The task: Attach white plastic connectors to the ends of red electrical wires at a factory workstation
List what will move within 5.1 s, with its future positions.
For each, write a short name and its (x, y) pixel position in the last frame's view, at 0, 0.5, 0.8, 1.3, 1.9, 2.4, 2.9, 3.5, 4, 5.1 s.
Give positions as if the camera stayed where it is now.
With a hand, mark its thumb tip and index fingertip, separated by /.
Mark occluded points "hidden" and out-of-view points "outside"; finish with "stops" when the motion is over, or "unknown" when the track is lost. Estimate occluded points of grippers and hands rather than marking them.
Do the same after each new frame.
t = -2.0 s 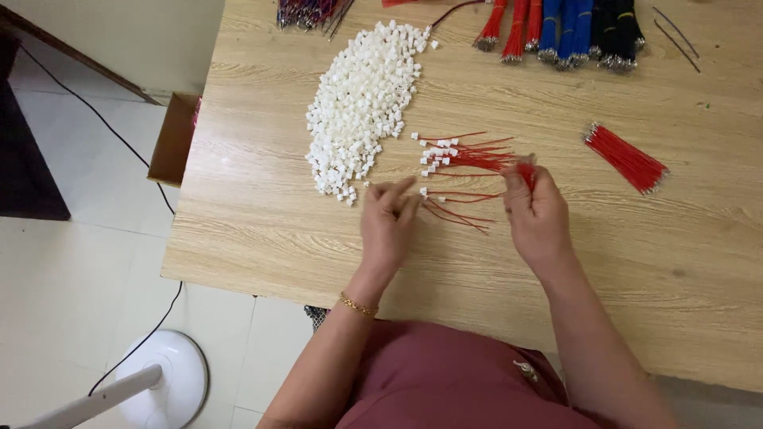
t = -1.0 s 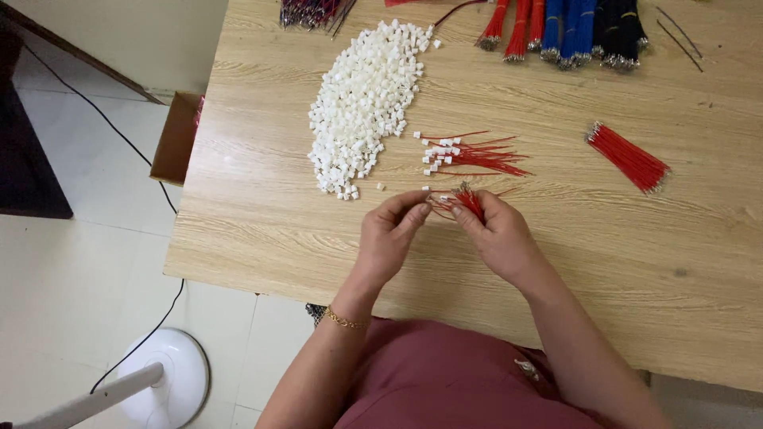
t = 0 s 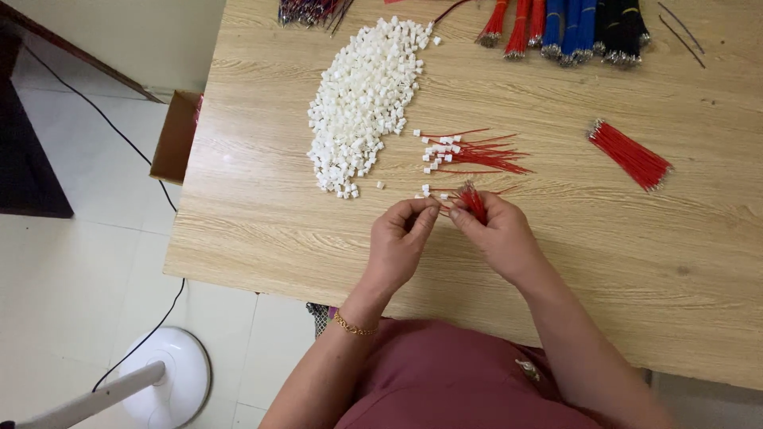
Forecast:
small bunch of red wires: (473, 201) (475, 203) (475, 203) (475, 210) (472, 210) (462, 213) (560, 171) (476, 201) (473, 210) (465, 214)
white plastic connector: (436, 205) (420, 199) (420, 199) hidden hidden hidden hidden hidden hidden hidden
white plastic connector: (379, 184) (397, 192) (407, 196) (431, 213) (432, 215) (435, 218) (418, 199) (418, 199) hidden hidden
white plastic connector: hidden hidden hidden hidden hidden hidden hidden (359, 185) (436, 210) (446, 214)
left hand: (434, 207)/(436, 203) (384, 189)/(380, 186) (409, 203)/(407, 196) (436, 222)/(431, 205) (434, 222)/(433, 205) (440, 222)/(439, 205) (409, 208)/(407, 185) (372, 199)/(369, 193) (432, 215)/(434, 203) (441, 215)/(444, 205)
right hand: (453, 211)/(456, 207) (456, 214)/(460, 209) (454, 214)/(458, 210) (452, 217)/(456, 211) (448, 216)/(455, 217) (445, 216)/(451, 216) (545, 165)/(531, 167) (460, 207)/(460, 205) (453, 215)/(456, 216) (448, 217)/(461, 221)

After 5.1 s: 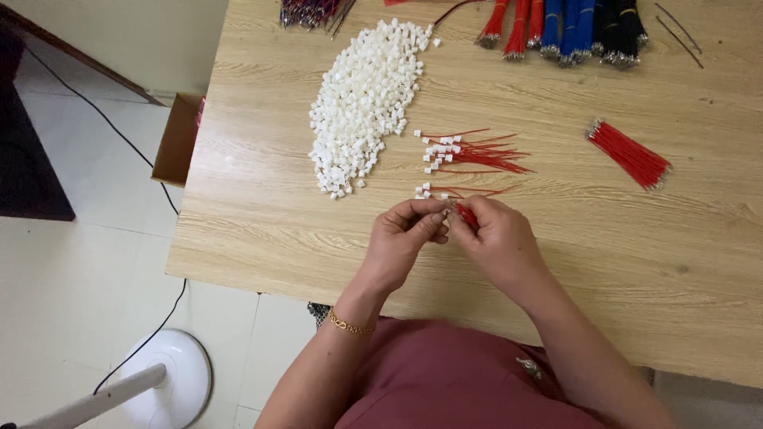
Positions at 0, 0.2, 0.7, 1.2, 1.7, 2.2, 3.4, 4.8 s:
small bunch of red wires: (464, 213) (476, 197) (492, 187) (471, 200) (474, 204) (467, 207) (459, 213) (511, 176)
white plastic connector: (445, 213) (435, 201) (419, 202) (419, 202) hidden hidden hidden hidden
white plastic connector: hidden hidden hidden hidden (437, 207) (427, 205) (440, 214) (421, 202)
left hand: (441, 215)/(443, 204) (432, 202)/(435, 193) (365, 183)/(360, 177) (407, 199)/(402, 190) (433, 213)/(434, 199) (426, 210)/(429, 194) (433, 216)/(437, 206) (369, 174)/(373, 171)
right hand: (447, 216)/(460, 220) (461, 196)/(459, 202) (481, 184)/(477, 193) (452, 207)/(452, 207) (453, 211)/(454, 204) (447, 209)/(450, 214) (446, 218)/(454, 213) (504, 175)/(501, 180)

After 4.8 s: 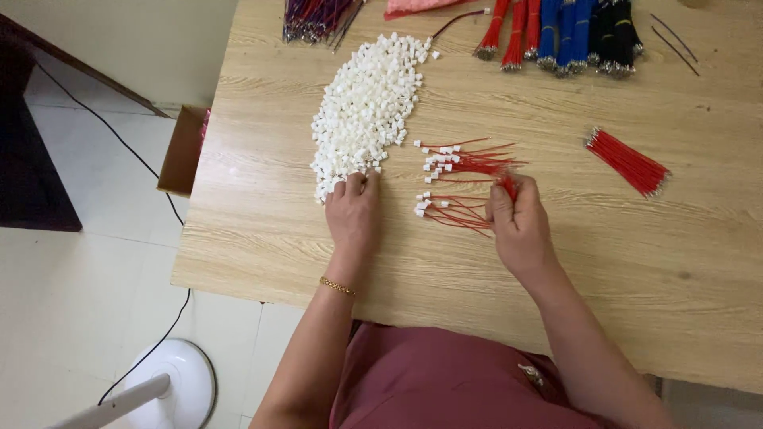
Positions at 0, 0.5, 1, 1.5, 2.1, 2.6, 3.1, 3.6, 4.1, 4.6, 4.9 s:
small bunch of red wires: (508, 186) (481, 201) (472, 211) (477, 209) (472, 213) (460, 218) (510, 184) (478, 204) (478, 207) (477, 212) (474, 215)
white plastic connector: hidden hidden (447, 213) (437, 213) (440, 215) (440, 210) (418, 213) (418, 213) hidden hidden hidden
white plastic connector: hidden hidden (364, 197) (364, 197) (364, 197) (364, 197) (390, 202) (418, 207) (448, 213) (437, 207) (438, 212)
left hand: (369, 184)/(373, 181) (373, 188)/(376, 190) (446, 214)/(450, 209) (428, 207)/(438, 202) (431, 206)/(442, 203) (439, 206)/(445, 205) (378, 198)/(372, 183) (397, 200)/(403, 199) (441, 214)/(445, 211) (428, 200)/(441, 200) (430, 203)/(442, 204)
right hand: (500, 185)/(498, 189) (466, 211)/(468, 214) (451, 218)/(454, 213) (456, 222)/(460, 222) (454, 217)/(459, 219) (443, 219)/(453, 220) (499, 185)/(490, 184) (457, 215)/(460, 211) (455, 215)/(459, 206) (456, 215)/(459, 213) (454, 220)/(460, 224)

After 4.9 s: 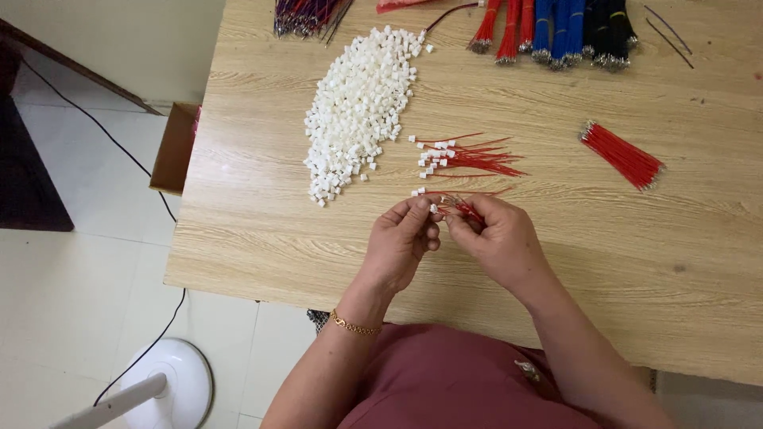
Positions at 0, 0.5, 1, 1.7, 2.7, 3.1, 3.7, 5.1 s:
small bunch of red wires: (469, 211) (463, 213) (482, 200) (479, 198) (469, 204) (468, 205) (469, 204) (458, 214)
white plastic connector: (433, 209) (439, 207) (429, 208) (416, 210) hidden hidden hidden hidden
left hand: (424, 200)/(436, 200) (434, 205)/(439, 206) (426, 196)/(429, 199) (384, 186)/(382, 179) (421, 199)/(435, 198) (420, 198)/(433, 200) (425, 205)/(437, 195) (428, 208)/(436, 212)
right hand: (448, 216)/(455, 221) (452, 220)/(460, 224) (469, 191)/(469, 204) (465, 204)/(463, 204) (451, 208)/(450, 206) (447, 209)/(447, 207) (450, 210)/(452, 212) (447, 219)/(453, 216)

